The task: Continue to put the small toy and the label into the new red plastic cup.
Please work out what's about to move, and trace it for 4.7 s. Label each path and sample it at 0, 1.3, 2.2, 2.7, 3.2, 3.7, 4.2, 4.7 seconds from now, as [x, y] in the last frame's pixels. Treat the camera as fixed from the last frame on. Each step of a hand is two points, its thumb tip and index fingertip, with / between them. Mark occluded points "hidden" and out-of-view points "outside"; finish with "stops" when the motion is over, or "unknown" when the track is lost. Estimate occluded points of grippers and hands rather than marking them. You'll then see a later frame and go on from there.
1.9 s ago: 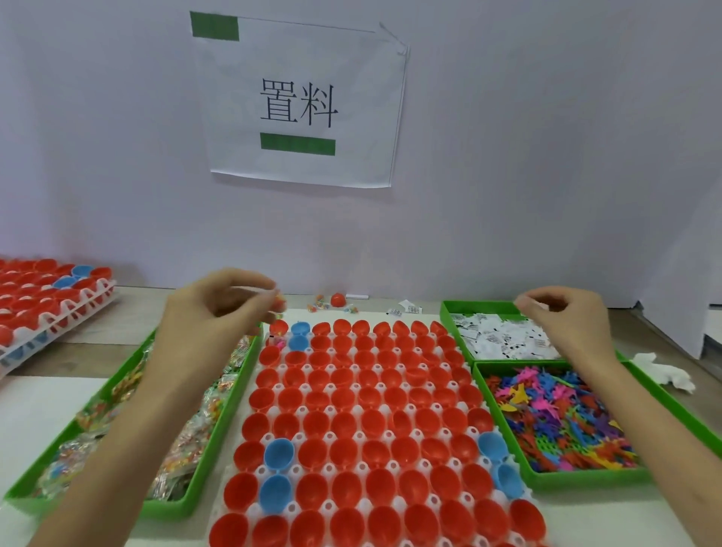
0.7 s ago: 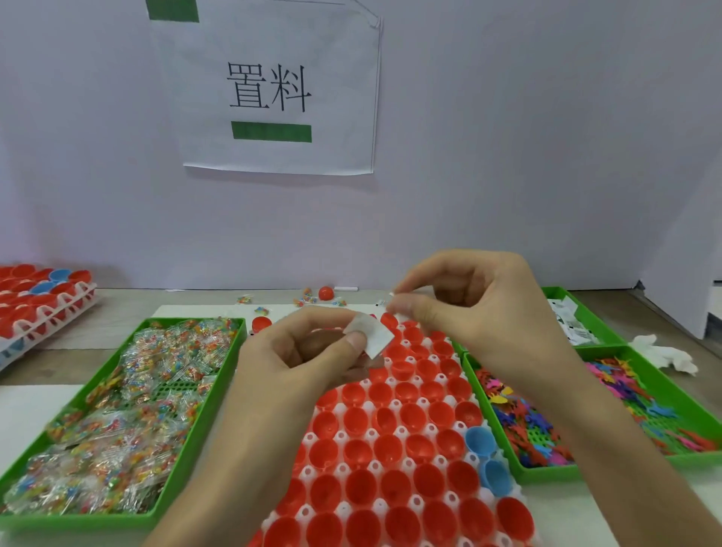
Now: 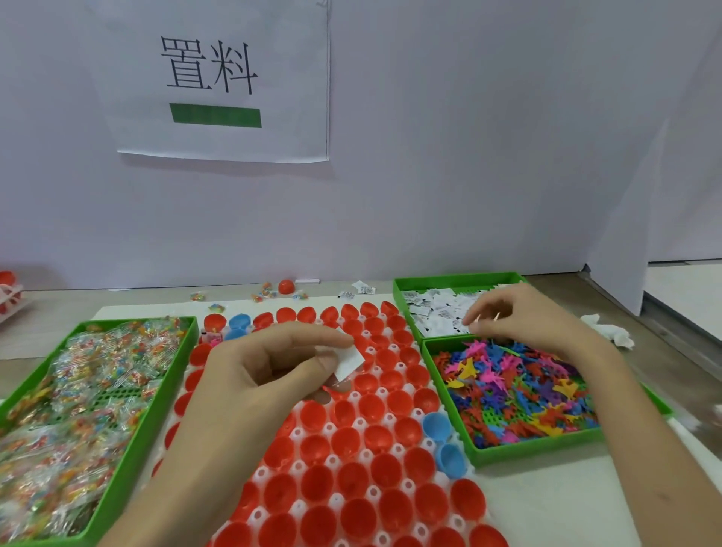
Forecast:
clear candy packet: [336, 387] hidden [316, 332] [326, 341] hidden hidden hidden hidden
small white label: [345, 361] [318, 333] [299, 304] [317, 315] [320, 347] [295, 330] [259, 301] [233, 336]
yellow toy dinosaur: hidden [346, 323] [314, 303] [334, 313] [328, 341] [299, 332] [260, 308] [231, 342]
left hand: [334, 360]/[356, 348] [334, 353]/[328, 320] [307, 335]/[304, 311] [342, 343]/[314, 282] [327, 348]/[331, 306] [301, 341]/[291, 294] [158, 333]/[155, 314] [132, 383]/[118, 383]
right hand: [467, 330]/[462, 327] [357, 323]/[373, 326] [320, 299]/[310, 290] [336, 305]/[326, 302] [325, 338]/[320, 317] [300, 331]/[291, 322] [258, 293]/[258, 297] [228, 330]/[228, 333]

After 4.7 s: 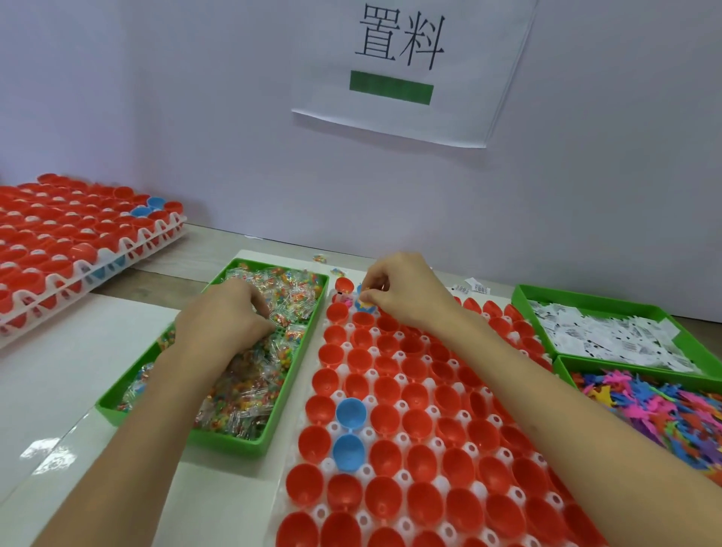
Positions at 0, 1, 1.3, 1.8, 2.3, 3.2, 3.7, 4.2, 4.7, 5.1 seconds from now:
clear candy packet: hidden hidden hidden [313, 290] [461, 334] [521, 391] [521, 383] [533, 384] hidden hidden
small white label: hidden hidden hidden hidden hidden [622, 349] [645, 316] [586, 397] [592, 412] [580, 401]
left hand: [277, 321]/[269, 318] [288, 309]/[267, 317] [275, 311]/[262, 315] [299, 289]/[318, 264] [443, 337]/[473, 317] [511, 388]/[536, 353] [510, 383]/[533, 357] [513, 384]/[526, 350] [596, 423]/[635, 405] [586, 408]/[615, 401]
right hand: [361, 295]/[361, 298] [427, 269]/[418, 269] [564, 335]/[567, 331] [594, 332]/[596, 326] [628, 317]/[631, 352] [612, 343]/[620, 339] [649, 324]/[634, 308] [575, 408]/[610, 309] [566, 426]/[599, 326] [646, 408]/[644, 406]

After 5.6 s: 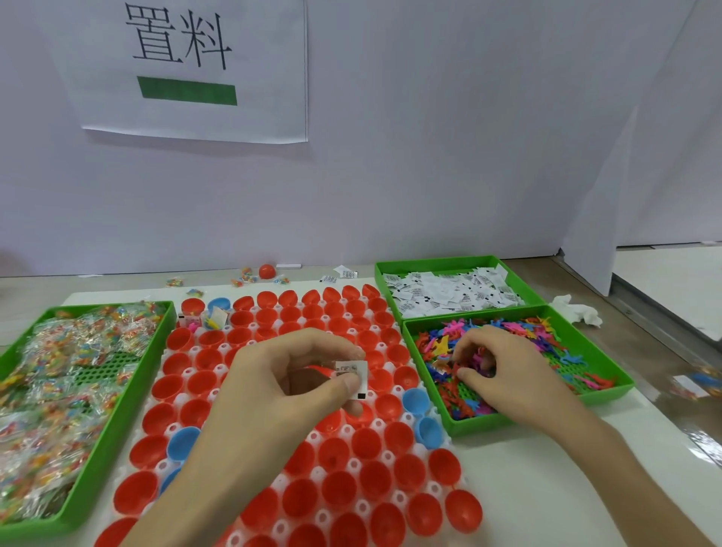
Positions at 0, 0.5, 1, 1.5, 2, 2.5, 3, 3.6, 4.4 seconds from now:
clear candy packet: hidden hidden [337, 368] hidden hidden hidden [362, 379] [356, 378] [366, 420]
small white label: [352, 379] [355, 378] [358, 370] [359, 370] [370, 370] [379, 366] [377, 371] [381, 368] [378, 419]
brown toy dinosaur: hidden hidden [387, 359] [385, 360] [374, 365] [379, 367] [380, 370] [381, 364] [375, 415]
left hand: [362, 377]/[370, 359] [368, 375]/[375, 357] [366, 375]/[364, 352] [372, 372]/[365, 355] [372, 375]/[383, 357] [382, 394]/[378, 371] [381, 393]/[382, 369] [361, 387]/[375, 362] [381, 420]/[394, 384]
right hand: [452, 371]/[453, 364] [452, 347]/[450, 350] [389, 377]/[395, 367] [395, 371]/[395, 367] [385, 373]/[386, 378] [388, 376]/[399, 385] [387, 376]/[386, 367] [396, 379]/[399, 363] [375, 416]/[384, 388]

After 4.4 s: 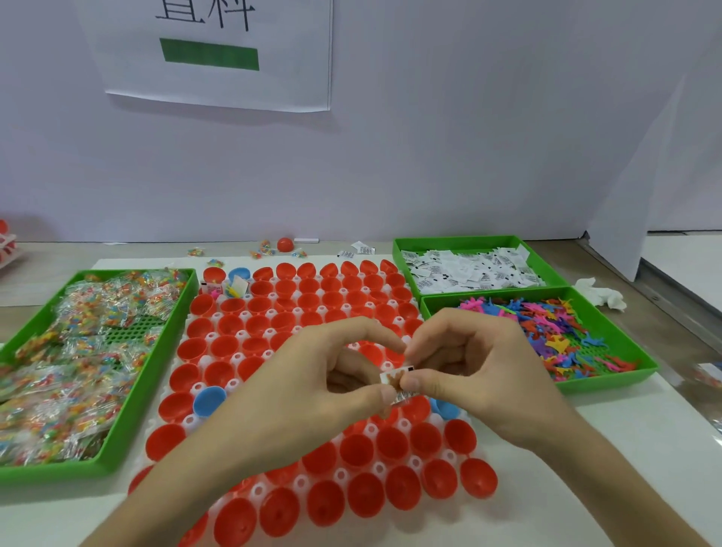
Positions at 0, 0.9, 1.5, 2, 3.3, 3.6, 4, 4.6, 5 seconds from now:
small white label: [399, 385] [296, 278] [264, 282] [259, 288] stops
brown toy dinosaur: [396, 380] [291, 279] [261, 281] [258, 287] stops
clear candy packet: hidden hidden hidden hidden hidden [127, 299] [115, 291] [351, 313] hidden
small white label: hidden hidden hidden hidden hidden [466, 255] [471, 248] [408, 305] [382, 330]
left hand: [403, 386]/[417, 351] [296, 289]/[287, 250] [21, 224]/[25, 210] [70, 244]/[82, 238] [139, 316]/[154, 299] [120, 301]/[138, 295] [115, 296]/[113, 268] [348, 320]/[356, 293] [405, 352]/[400, 319]
right hand: [396, 382]/[405, 355] [296, 283]/[286, 271] [265, 276]/[263, 275] [255, 283]/[256, 280] [441, 269]/[451, 265] [465, 252]/[461, 259] [474, 241]/[474, 244] [410, 305]/[415, 295] [381, 322]/[392, 326]

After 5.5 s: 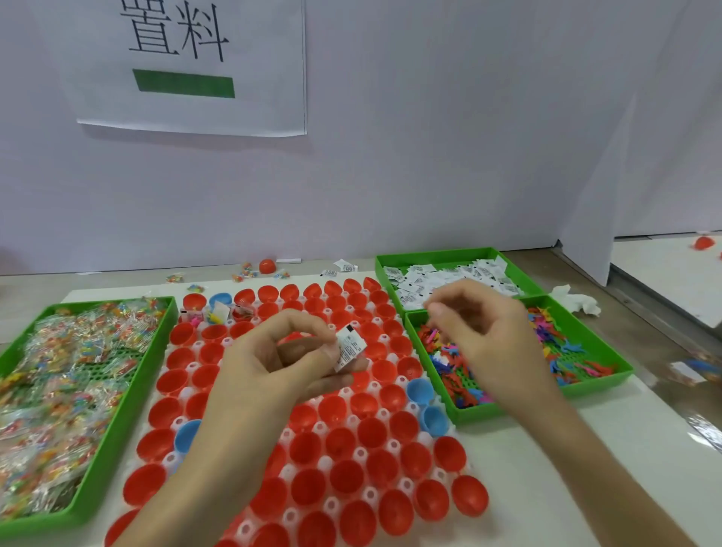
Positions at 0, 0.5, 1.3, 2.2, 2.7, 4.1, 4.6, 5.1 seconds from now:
clear candy packet: hidden hidden hidden hidden hidden [366, 374] [322, 323] hidden
small white label: [347, 346] [346, 347] [359, 365] [360, 362] [371, 365] [362, 361] [320, 327] [261, 291]
dark blue toy dinosaur: hidden [443, 366] [421, 325] [357, 359] [366, 360] [364, 358] [318, 323] [257, 294]
left hand: [340, 356]/[341, 349] [335, 344]/[351, 335] [349, 362]/[364, 348] [349, 355]/[369, 347] [362, 367]/[373, 350] [358, 349]/[368, 329] [321, 332]/[323, 323] [91, 272]/[98, 259]
right hand: [427, 310]/[422, 310] [439, 373]/[435, 366] [434, 326]/[430, 320] [373, 352]/[370, 350] [373, 352]/[375, 353] [375, 352]/[367, 344] [328, 330]/[319, 317] [265, 290]/[260, 293]

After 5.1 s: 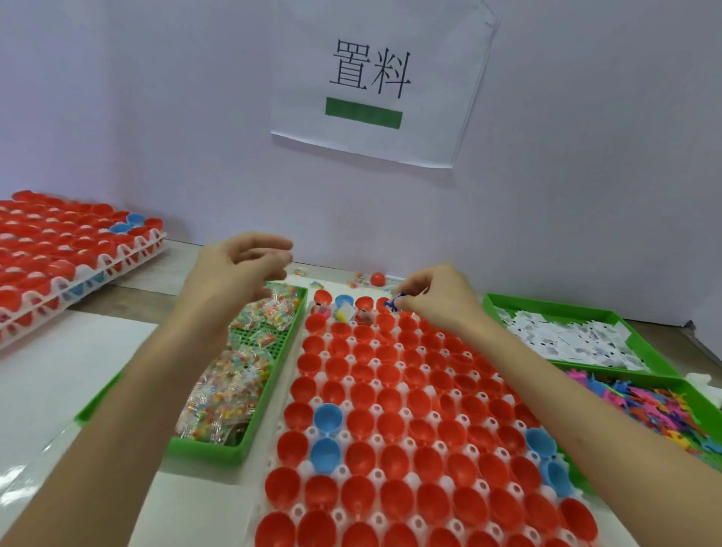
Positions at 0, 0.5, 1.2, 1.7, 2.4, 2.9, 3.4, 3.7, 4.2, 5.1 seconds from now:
small white label: [396, 302] [384, 318] stops
dark blue toy dinosaur: [393, 305] [382, 319] stops
clear candy packet: hidden hidden hidden hidden hidden [279, 305] [465, 330] [510, 373] [509, 389] [526, 406]
small white label: hidden hidden hidden hidden hidden [549, 325] [567, 333] [564, 379] [565, 396] [519, 430]
left hand: [287, 256]/[295, 246] [221, 237]/[233, 233] [229, 246]/[242, 244] [240, 283]/[248, 285] [276, 330]/[268, 331] [284, 311]/[267, 307] [468, 341]/[458, 318] [505, 365]/[508, 361] [502, 397]/[500, 379] [525, 404]/[529, 404]
right hand: [394, 302]/[392, 303] [391, 313]/[382, 316] [384, 314]/[385, 312] [409, 294]/[396, 290] [534, 338]/[537, 338] [551, 315]/[549, 317] [567, 331]/[573, 322] [570, 375]/[566, 356] [572, 399]/[550, 389] [520, 426]/[534, 437]

